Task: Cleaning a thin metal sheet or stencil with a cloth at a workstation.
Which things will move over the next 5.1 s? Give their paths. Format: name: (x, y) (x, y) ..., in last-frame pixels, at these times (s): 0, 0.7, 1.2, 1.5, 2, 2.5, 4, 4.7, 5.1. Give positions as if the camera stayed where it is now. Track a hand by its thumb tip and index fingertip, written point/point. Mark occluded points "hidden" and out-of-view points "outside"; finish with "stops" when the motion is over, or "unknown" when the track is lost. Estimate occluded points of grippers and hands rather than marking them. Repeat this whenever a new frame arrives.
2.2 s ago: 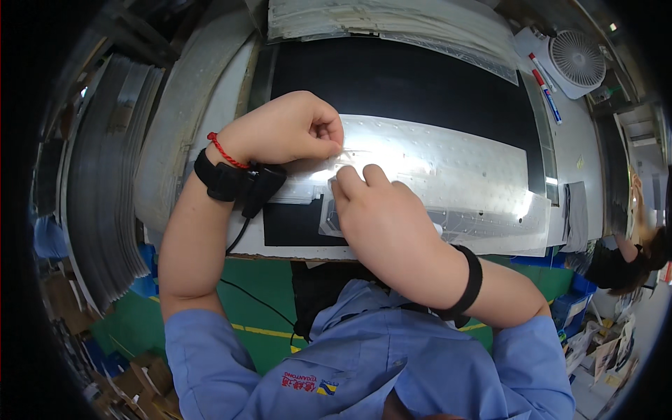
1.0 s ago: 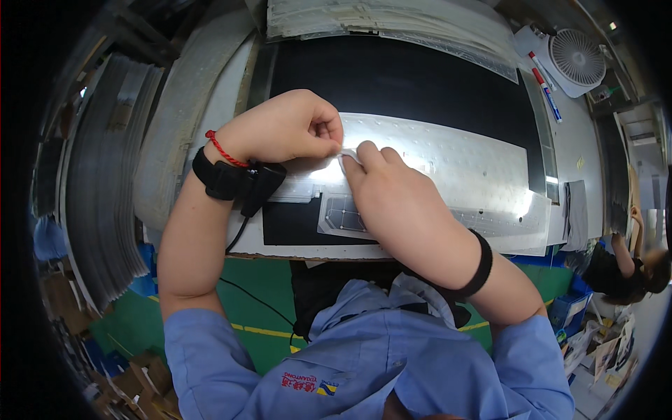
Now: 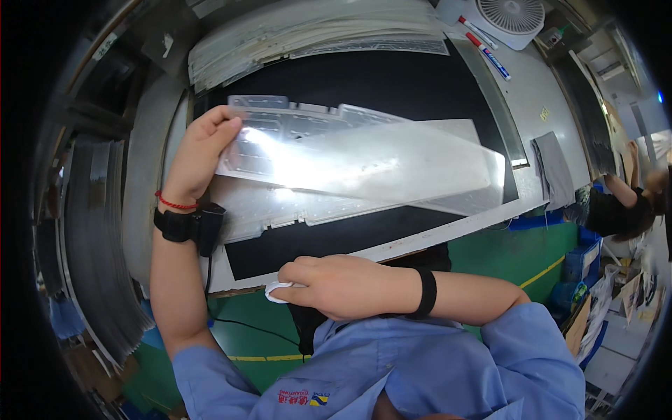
white cleaning cloth: (277, 291) (275, 290) (276, 290) (278, 290) (327, 233) (324, 243) (334, 251) (321, 238) (268, 196)
clear patterned stencil sheet: (362, 157) (353, 123) (341, 122) (313, 29) stops
clear patterned stencil sheet: (336, 205) (336, 205) (336, 205) (336, 205) (349, 173) (345, 167) (339, 158) (345, 165) (345, 164)
left hand: (240, 122)/(251, 121) (210, 114)/(213, 108) (209, 107)/(222, 105) (178, 92)/(189, 81) (229, 180)/(224, 155) (224, 131)/(222, 138) (216, 126)/(224, 138) (237, 156)/(244, 150) (234, 144)/(240, 147)
right hand: (305, 302)/(277, 292) (309, 299)/(274, 291) (309, 300)/(277, 291) (309, 298)/(276, 292) (352, 245)/(322, 225) (346, 257)/(317, 242) (361, 270)/(337, 256) (347, 261)/(318, 243) (299, 223)/(277, 202)

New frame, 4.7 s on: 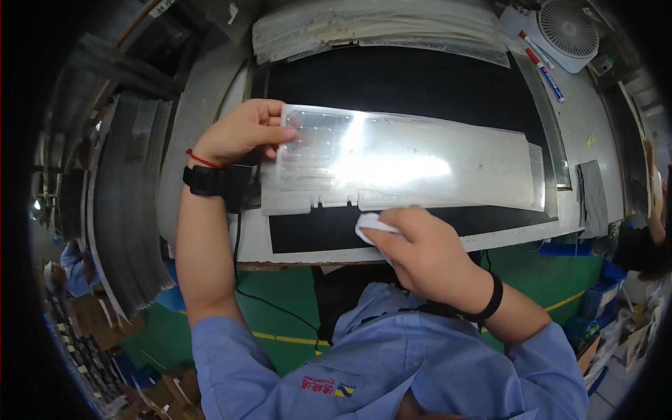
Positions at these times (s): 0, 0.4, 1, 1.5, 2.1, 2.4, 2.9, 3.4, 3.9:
white cleaning cloth: (371, 225) (326, 174) (299, 202) (302, 218) (293, 213) (307, 257) (365, 225) (411, 196) (410, 181)
clear patterned stencil sheet: (404, 157) (396, 157) (389, 158) (390, 158) (392, 159) (391, 159) (392, 140) (400, 171) (396, 167)
left hand: (296, 131)/(303, 126) (295, 118)/(299, 122) (300, 125)/(296, 130) (301, 119)/(297, 126) (305, 123)/(299, 129) (299, 119)/(295, 127) (280, 100)/(284, 100) (291, 118)/(299, 97) (299, 125)/(304, 105)
right hand: (392, 251)/(368, 229) (352, 206)/(334, 182) (327, 229)/(316, 213) (326, 246)/(323, 230) (310, 242)/(309, 229) (329, 281)/(323, 269) (388, 250)/(361, 227) (424, 236)/(405, 198) (427, 216)/(417, 190)

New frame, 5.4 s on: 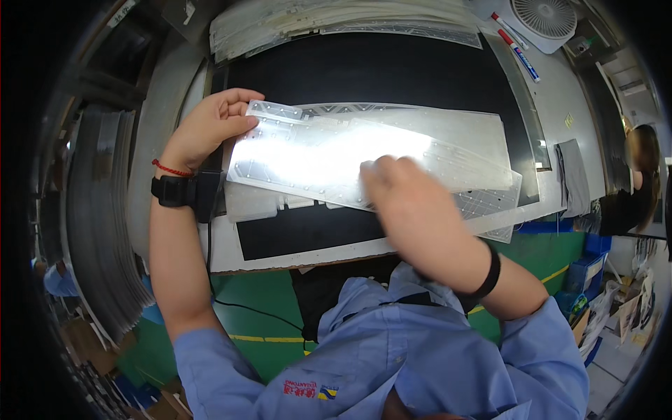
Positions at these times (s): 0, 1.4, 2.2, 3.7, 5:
white cleaning cloth: (366, 169) (312, 233) (317, 234) (318, 234) (330, 230)
clear patterned stencil sheet: (370, 160) (358, 111) (360, 176) (349, 6) (349, 6)
clear patterned stencil sheet: hidden (377, 157) (377, 157) (367, 148) (370, 137)
left hand: (256, 120)/(262, 103) (206, 85)/(205, 77) (235, 90)/(247, 95) (236, 110)/(237, 99) (228, 104)/(235, 100)
right hand: (384, 204)/(378, 187) (336, 262)/(315, 242) (338, 260)/(308, 239) (348, 262)/(315, 238) (348, 252)/(328, 232)

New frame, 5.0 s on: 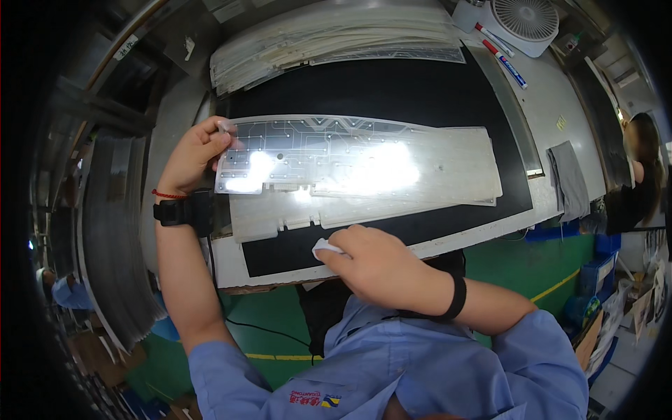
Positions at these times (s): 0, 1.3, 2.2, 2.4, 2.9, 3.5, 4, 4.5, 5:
white cleaning cloth: (324, 249) (367, 150) (483, 203) (462, 226) (449, 167) stops
clear patterned stencil sheet: (357, 161) (355, 159) (356, 150) (373, 148) (359, 161) (362, 164) stops
left hand: (229, 134)/(235, 130) (237, 137)/(243, 135) (217, 128)/(223, 127) (204, 130)/(203, 127) (231, 129)/(237, 116) (235, 136)/(242, 122) (236, 135)/(242, 121) unknown
right hand: (343, 269)/(323, 251) (385, 171)/(375, 164) (484, 204)/(477, 179) (467, 238)/(460, 210) (463, 189)/(451, 174) (457, 183)/(444, 174) (458, 184)/(446, 174) (456, 183)/(443, 174) (459, 183)/(438, 167)

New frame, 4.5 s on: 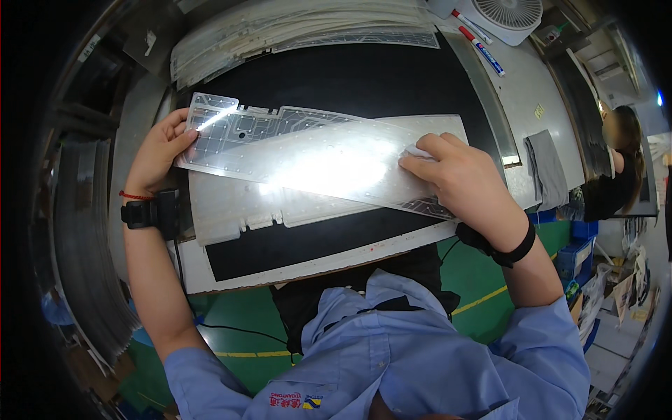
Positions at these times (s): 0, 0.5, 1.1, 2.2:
white cleaning cloth: (415, 153) (419, 153) (392, 242) (357, 239)
clear patterned stencil sheet: (329, 157) (329, 157) (336, 87) (296, 27)
right hand: (429, 174)/(415, 165) (432, 174)/(409, 157) (403, 252)/(375, 232) (365, 250)/(349, 232)

